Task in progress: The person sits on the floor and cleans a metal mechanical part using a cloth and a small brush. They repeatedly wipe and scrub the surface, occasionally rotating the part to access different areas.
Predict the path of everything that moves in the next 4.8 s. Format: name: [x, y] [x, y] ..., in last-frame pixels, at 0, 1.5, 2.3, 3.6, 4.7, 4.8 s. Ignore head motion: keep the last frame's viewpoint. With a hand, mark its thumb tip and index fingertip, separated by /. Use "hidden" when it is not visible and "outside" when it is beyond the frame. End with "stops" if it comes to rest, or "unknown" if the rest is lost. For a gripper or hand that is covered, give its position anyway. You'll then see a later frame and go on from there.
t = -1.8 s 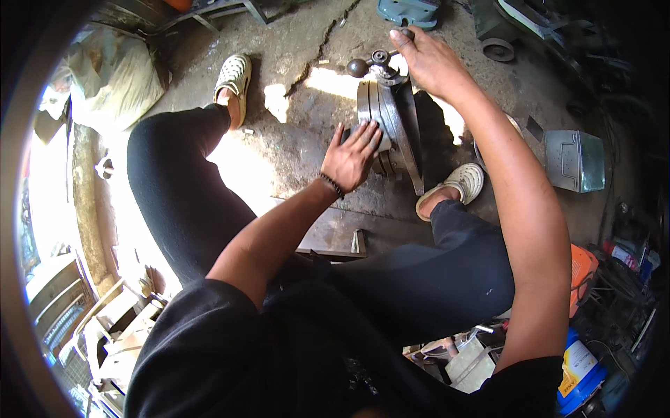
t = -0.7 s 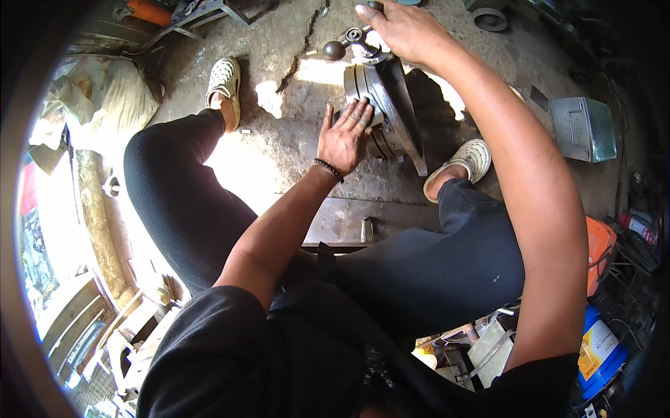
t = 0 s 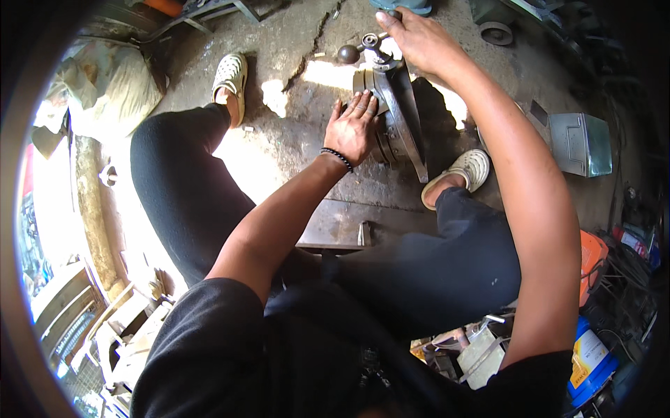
dark square of sandpaper: [374, 111] hidden [379, 119] [359, 143] [364, 165] [367, 172]
left hand: [374, 129]/[376, 103] [360, 115]/[364, 95] [376, 123]/[375, 102] [369, 172]/[379, 149] [357, 172]/[353, 171] [364, 174]/[357, 174]
right hand: [380, 18]/[406, 8] [371, 28]/[382, 35] [383, 20]/[404, 20] [386, 18]/[408, 17] [436, 82]/[449, 70] [440, 93]/[453, 79]

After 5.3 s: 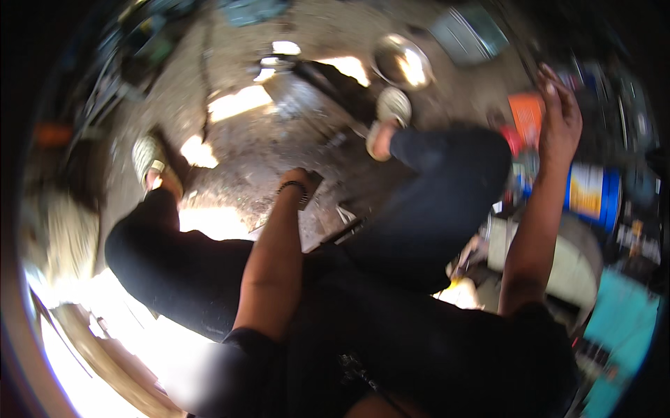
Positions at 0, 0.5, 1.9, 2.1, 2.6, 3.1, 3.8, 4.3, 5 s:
dark square of sandpaper: [312, 185] hidden hidden hidden hidden hidden [274, 231] stops
dirty gray-beige cloth rag: hidden [411, 248] [548, 24] [248, 71] [239, 86] [290, 100] [245, 108] [287, 95] [253, 113]
left hand: [315, 180]/[304, 179] [281, 204]/[273, 197] [390, 98]/[383, 79] [226, 68]/[240, 60] [236, 82]/[255, 83] [297, 94]/[284, 81] [264, 123]/[262, 112] [294, 98]/[286, 83] [267, 124]/[260, 111]
right hand: [546, 90]/[541, 81] [426, 245]/[428, 243] [568, 90]/[563, 78] [305, 66]/[289, 60] outside [274, 17]/[270, 19] [300, 30]/[298, 26] [299, 31]/[299, 26] [292, 29]/[290, 27]

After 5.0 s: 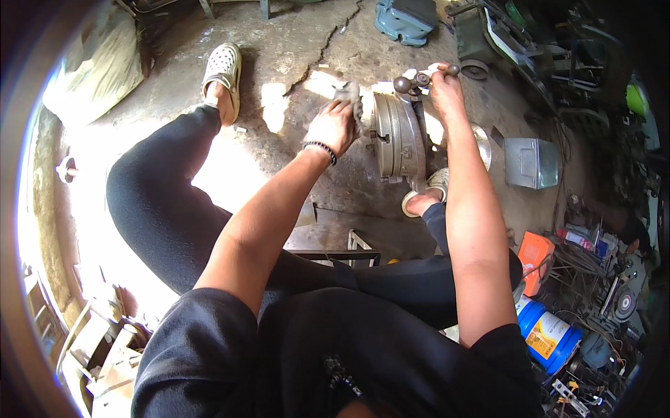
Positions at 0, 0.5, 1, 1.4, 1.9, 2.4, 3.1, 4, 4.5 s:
round metal machine base with ball crank handle: [400, 134] [400, 128] [409, 134] [409, 135] [410, 133] [407, 137] [399, 135] [407, 115] [403, 125]
dark square of sandpaper: [307, 213] [307, 213] [307, 213] [307, 213] [307, 213] [307, 213] hidden [309, 214] [324, 169]
dirty gray-beige cloth rag: [349, 104] [380, 145] [387, 116] [361, 151] [383, 129] [296, 154] [301, 220] [309, 240] [309, 240]
left hand: [353, 123]/[354, 107] [378, 172]/[389, 163] [386, 137]/[395, 119] [362, 175]/[372, 161] [382, 158]/[394, 144] [305, 164]/[300, 159] [291, 221]/[293, 218] [299, 213]/[298, 211] [316, 184]/[312, 176]

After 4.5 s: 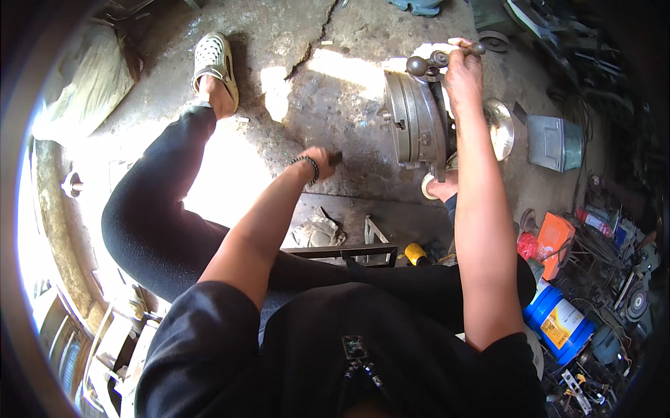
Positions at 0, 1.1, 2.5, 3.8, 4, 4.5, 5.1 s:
round metal machine base with ball crank handle: [419, 117] [415, 119] [422, 116] [402, 96] [404, 97] [408, 94] [411, 96]
dark square of sandpaper: [334, 159] [400, 126] [502, 164] [495, 121] [515, 126] [534, 116] [499, 154]
left hand: [328, 170]/[324, 162] [351, 95]/[330, 80] [438, 39]/[425, 31] [378, 22]/[355, 23] [340, 28]/[324, 27] [316, 87]/[329, 102] [348, 121]/[352, 122]
right hand: [451, 47]/[447, 39] [434, 39]/[440, 34] [463, 169]/[476, 157] [449, 117]/[460, 104] [458, 112]/[468, 98] [452, 73]/[460, 53] [434, 147]/[452, 126]

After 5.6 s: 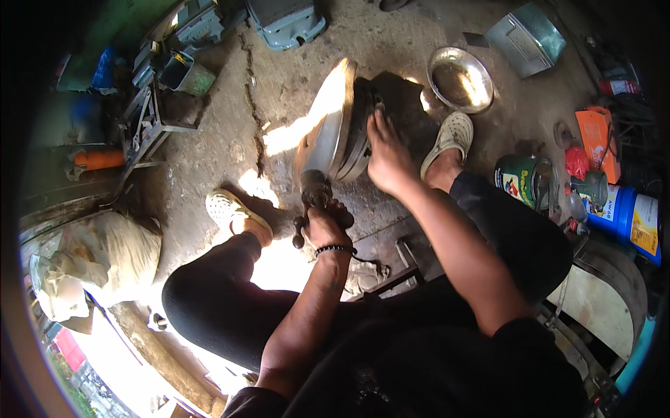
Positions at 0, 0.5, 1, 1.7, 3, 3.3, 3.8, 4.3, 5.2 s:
round metal machine base with ball crank handle: [335, 125] [345, 129] [334, 142] [332, 145] [338, 136] [340, 136] [336, 138] [337, 134] [339, 140]
dark square of sandpaper: [378, 111] [385, 106] [373, 139] [461, 101] [376, 117] [383, 112] [375, 137] [377, 112] [388, 122]
left hand: [318, 204]/[316, 194] [317, 222]/[318, 214] [302, 232]/[305, 229] [309, 232]/[315, 232] [319, 231]/[322, 229] [321, 229]/[324, 229] [317, 229]/[321, 230] stops
right hand: [383, 149]/[377, 114] [379, 141]/[378, 110] [369, 169]/[369, 138] [455, 117]/[455, 99] [363, 145]/[371, 121] [367, 136]/[378, 115] [363, 158]/[372, 133] [364, 140]/[372, 119] [375, 130]/[381, 118]

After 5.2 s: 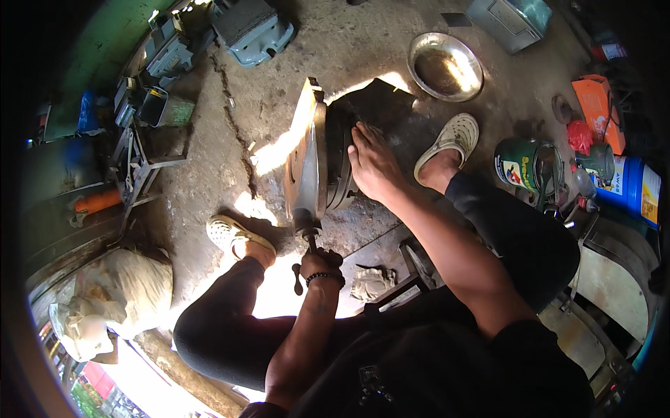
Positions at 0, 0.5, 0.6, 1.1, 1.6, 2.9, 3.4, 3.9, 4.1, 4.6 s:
dark square of sandpaper: [365, 130] [354, 134] [351, 134] hidden hidden [347, 123] [346, 120] [342, 114] [342, 130] [345, 136]
right hand: [352, 142]/[358, 126] [342, 157]/[349, 134] [340, 162]/[347, 136] [337, 178]/[349, 144] [340, 150]/[353, 121] [340, 145]/[342, 123] [337, 142]/[339, 121] [332, 147]/[336, 125] [332, 154]/[337, 129] [337, 156]/[338, 131]

